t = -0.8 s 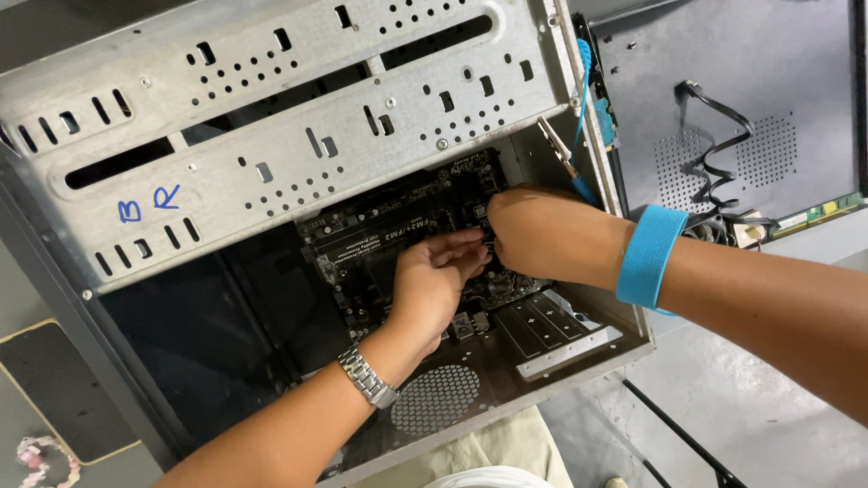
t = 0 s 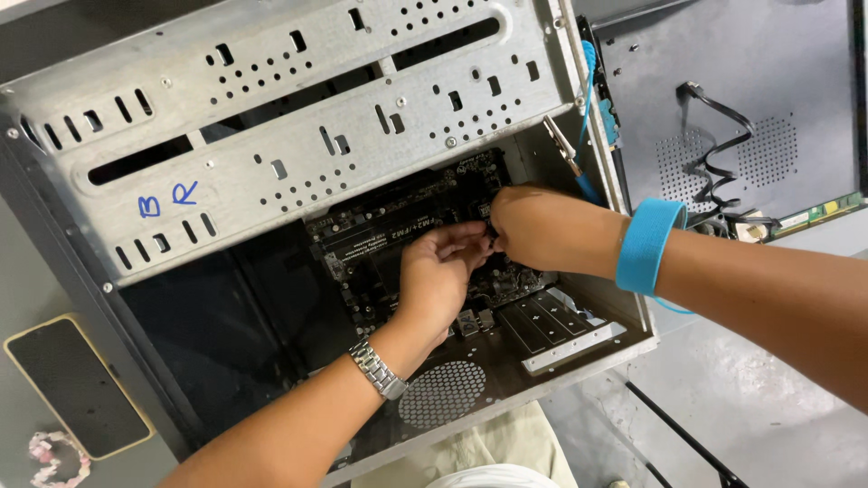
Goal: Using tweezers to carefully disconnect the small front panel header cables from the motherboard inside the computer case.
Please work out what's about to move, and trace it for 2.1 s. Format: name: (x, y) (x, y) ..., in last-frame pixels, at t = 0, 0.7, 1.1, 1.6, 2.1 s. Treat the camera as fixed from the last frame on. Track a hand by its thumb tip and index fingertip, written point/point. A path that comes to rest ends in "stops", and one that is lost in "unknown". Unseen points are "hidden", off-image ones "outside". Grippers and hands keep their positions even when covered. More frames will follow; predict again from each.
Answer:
right hand: (507, 241)/(521, 254) (500, 245)/(514, 256) (495, 245)/(515, 248) (494, 249)/(511, 255) (505, 232)/(504, 238)

